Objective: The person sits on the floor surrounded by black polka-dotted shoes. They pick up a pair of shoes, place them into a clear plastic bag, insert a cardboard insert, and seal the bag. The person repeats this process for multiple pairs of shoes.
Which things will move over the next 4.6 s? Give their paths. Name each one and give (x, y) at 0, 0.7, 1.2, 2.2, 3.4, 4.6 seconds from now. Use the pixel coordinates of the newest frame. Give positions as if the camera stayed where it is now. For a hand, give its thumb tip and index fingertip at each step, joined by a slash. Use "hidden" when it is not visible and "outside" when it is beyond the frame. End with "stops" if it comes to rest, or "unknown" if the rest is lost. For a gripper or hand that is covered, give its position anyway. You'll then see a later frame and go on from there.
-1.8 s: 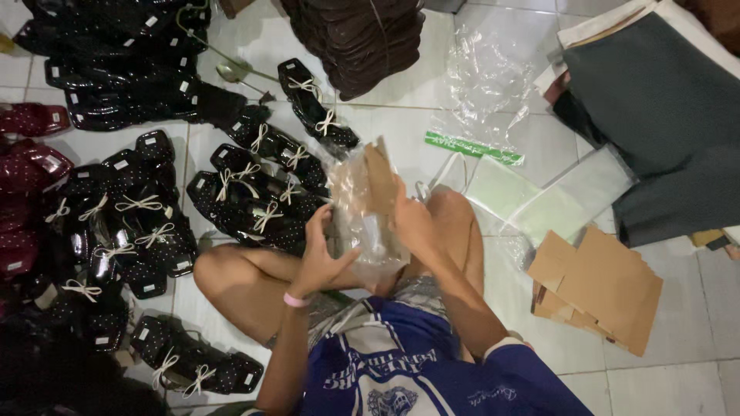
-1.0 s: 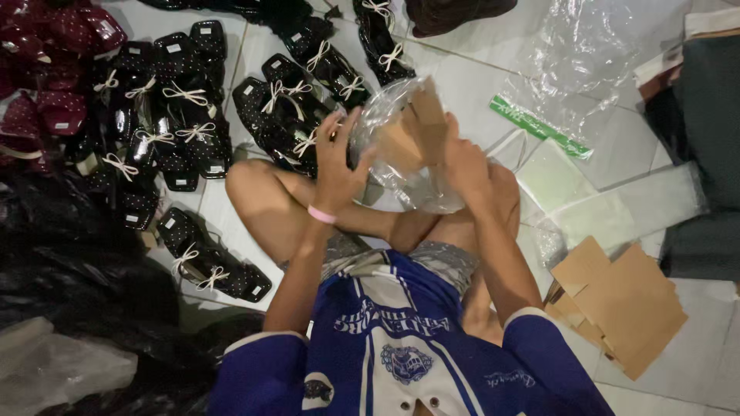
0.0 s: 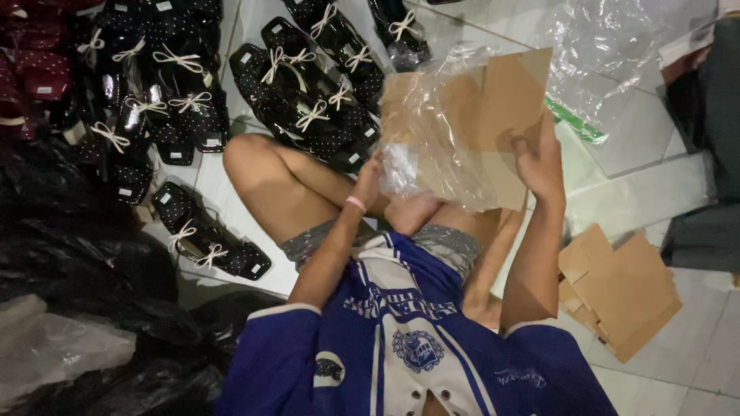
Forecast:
clear plastic bag: (442, 133) (462, 153) (440, 135) (427, 124) (440, 139) (475, 124)
folded cardboard insert: (468, 121) (477, 136) (470, 114) (446, 110) (432, 124) (486, 110)
left hand: (386, 156)/(389, 142) (417, 135)/(423, 139) (390, 142)/(382, 128) (409, 90)/(403, 40) (500, 75)/(487, 70) (426, 150)/(419, 149)
right hand: (518, 141)/(532, 100) (531, 158)/(548, 126) (496, 148)/(521, 106) (464, 129)/(473, 93) (462, 155)/(457, 108) (519, 127)/(536, 101)

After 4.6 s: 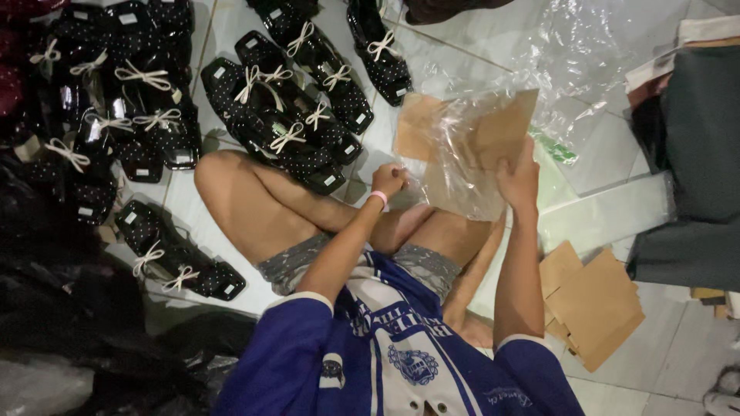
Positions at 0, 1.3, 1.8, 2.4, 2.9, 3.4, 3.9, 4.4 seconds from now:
clear plastic bag: (460, 150) (444, 141) (443, 125) (462, 144) (452, 155) stops
folded cardboard insert: (472, 141) (464, 106) (453, 118) (471, 140) (450, 155) stops
black polka-dot shoe with bow: (275, 79) (275, 79) (275, 79) (275, 79) (275, 79) (250, 108) (277, 102) (272, 121)
left hand: (411, 173)/(403, 171) (443, 148)/(456, 119) (401, 83)/(411, 81) (419, 143)/(427, 114) (322, 174)/(311, 157) (275, 136)/(251, 140) (290, 160)/(265, 140) (284, 152)/(273, 152)
right hand: (504, 159)/(521, 134) (450, 149)/(483, 113) (464, 143)/(494, 107) (478, 173)/(499, 146) (403, 249)/(406, 249) (346, 249)/(342, 247) (348, 246)/(343, 242) (338, 207)/(337, 198)

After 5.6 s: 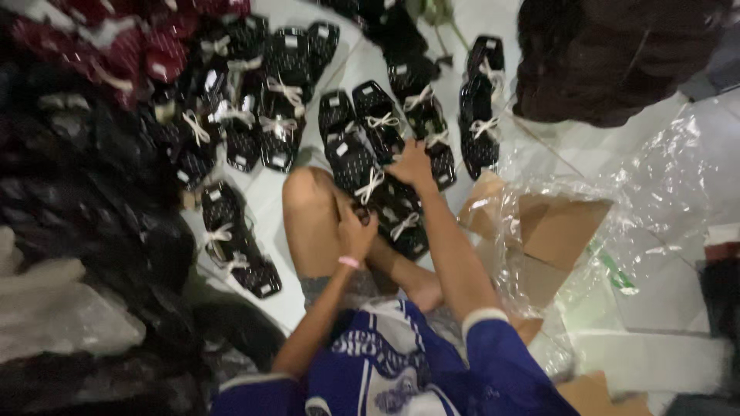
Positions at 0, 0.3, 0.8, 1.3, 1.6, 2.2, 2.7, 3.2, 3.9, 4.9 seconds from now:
clear plastic bag: (532, 240) (532, 240) (532, 240) (532, 240) (532, 240) (532, 240) (532, 240) (532, 240) (550, 254) (512, 233)
black polka-dot shoe with bow: (363, 183) (371, 193) (387, 184) (368, 178) (380, 203) (426, 216) (425, 214) (448, 231) (556, 361) (490, 236)
black polka-dot shoe with bow: (382, 125) (413, 122) (413, 263) (428, 271) (459, 302) (488, 244) (459, 246) (483, 260) (589, 402) (509, 230)
left hand: (374, 211)/(357, 203) (378, 221)/(346, 192) (381, 212)/(393, 194) (362, 191)/(375, 185) (377, 206)/(399, 204) (435, 268)/(440, 238) (437, 265)/(440, 235) (455, 273)/(459, 248) (594, 325)/(598, 265) (479, 235)/(494, 195)
right hand: (384, 164)/(409, 135) (403, 189)/(441, 147) (392, 319)/(444, 281) (451, 322)/(455, 301) (475, 344)/(485, 314) (486, 293)/(490, 264) (461, 297)/(464, 265) (478, 280)/(490, 257) (556, 403)/(554, 368) (489, 244)/(514, 224)

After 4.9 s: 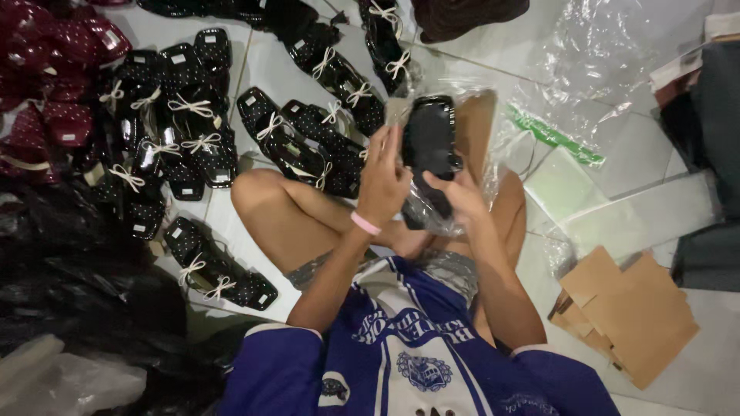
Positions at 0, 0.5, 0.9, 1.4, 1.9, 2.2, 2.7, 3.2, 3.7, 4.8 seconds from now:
clear plastic bag: (449, 156) (448, 150) (469, 167) (505, 181) (482, 169) (461, 160) (448, 185) (478, 164) (456, 163) (460, 166)
folded cardboard insert: (472, 133) (472, 133) (472, 133) (472, 133) (472, 133) (490, 157) (474, 174) (504, 131) (490, 125) (487, 159)
black polka-dot shoe with bow: (425, 168) (404, 152) (418, 168) (448, 170) (443, 163) (443, 163) (430, 176) (439, 155) (431, 156) (431, 156)
black polka-dot shoe with bow: (432, 153) (411, 142) (427, 157) (460, 157) (453, 158) (453, 158) (439, 171) (448, 147) (439, 149) (439, 149)
left hand: (401, 169)/(393, 124) (446, 225)/(457, 192) (416, 141)/(390, 145) (459, 150)/(441, 127) (437, 156)/(448, 121) (391, 123)/(399, 106) (430, 125)/(428, 127) (425, 121)/(424, 119) (407, 111)/(405, 117) (434, 149)/(457, 123)
right hand: (425, 174)/(445, 146) (417, 159)/(419, 156) (429, 156)/(424, 154) (446, 173)/(449, 166) (512, 179)/(551, 165) (493, 160)/(498, 138) (483, 180)/(482, 158) (507, 127)/(490, 108) (479, 133)/(472, 113) (479, 168)/(496, 145)

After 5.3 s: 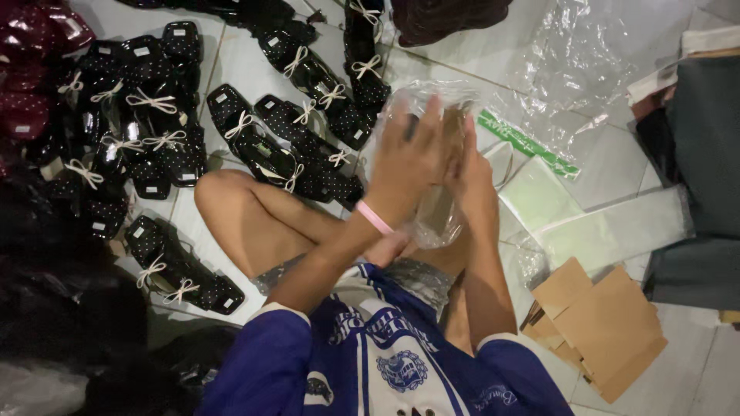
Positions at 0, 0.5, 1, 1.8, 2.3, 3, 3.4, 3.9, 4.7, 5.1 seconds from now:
clear plastic bag: (422, 162) (418, 169) (427, 185) (431, 174) (434, 165) (429, 160) (398, 155) (394, 158) (420, 161) (420, 161)
folded cardboard insert: (449, 168) (447, 174) (451, 182) (457, 166) (439, 152) stops
black polka-dot shoe with bow: (402, 156) (403, 169) (395, 166) (395, 166) (393, 185) (394, 179) (383, 162) (381, 165) (398, 168) (398, 168)
black polka-dot shoe with bow: (410, 150) (411, 165) (403, 162) (403, 162) (400, 181) (402, 179) (391, 156) (389, 157) (406, 163) (406, 163)
left hand: (427, 156)/(433, 123) (422, 170)/(415, 161) (360, 115)/(378, 127) (381, 103)/(372, 110) (436, 169)/(424, 101) (411, 127)/(410, 118) (353, 144)/(357, 136) (340, 150)/(342, 146) (303, 169)/(287, 168) (316, 140)/(276, 142)
right hand: (452, 170)/(471, 116) (459, 169)/(470, 137) (462, 181)/(469, 158) (463, 165)/(471, 141) (409, 173)/(416, 151) (393, 162)/(415, 145) (367, 167)/(396, 139) (381, 156)/(395, 140) (398, 236)/(396, 236) (337, 277)/(336, 258)

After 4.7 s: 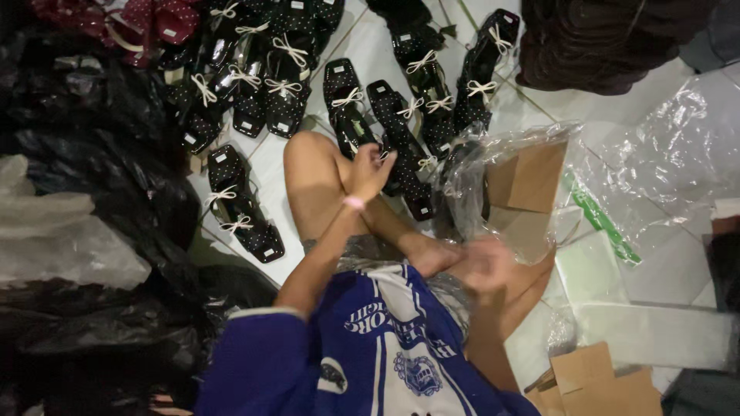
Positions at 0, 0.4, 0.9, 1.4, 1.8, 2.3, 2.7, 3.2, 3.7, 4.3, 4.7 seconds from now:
clear plastic bag: (509, 191) (509, 191) (509, 191) (509, 191) (509, 191) (509, 191) (509, 191) (509, 191) (509, 191) (521, 177) (517, 182)
black polka-dot shoe with bow: (394, 127) (390, 127) (356, 119) (344, 142) (372, 142) (366, 144) (372, 146) (402, 147) (584, 235) (595, 254) (603, 265)
black polka-dot shoe with bow: (414, 183) (414, 183) (388, 192) (392, 241) (457, 203) (426, 167) (408, 175) (398, 198) (576, 282) (599, 296) (612, 308)
left hand: (394, 154)/(378, 149) (408, 134)/(370, 123) (368, 143)/(345, 121) (348, 167)/(342, 152) (372, 178)/(344, 138) (393, 193)/(350, 146) (404, 203)/(358, 149) (398, 230)/(384, 173) (512, 255)/(521, 183) (482, 178)/(503, 143) (462, 205)/(497, 195)
right hand: (475, 245)/(470, 246) (388, 264)/(395, 245) (381, 226)/(396, 197) (406, 285)/(413, 250) (468, 235)/(455, 213) (442, 195)/(440, 168) (423, 208)/(429, 171) (418, 231)/(450, 186) (536, 288)/(558, 266) (578, 307)/(586, 286) (594, 321)/(601, 297)

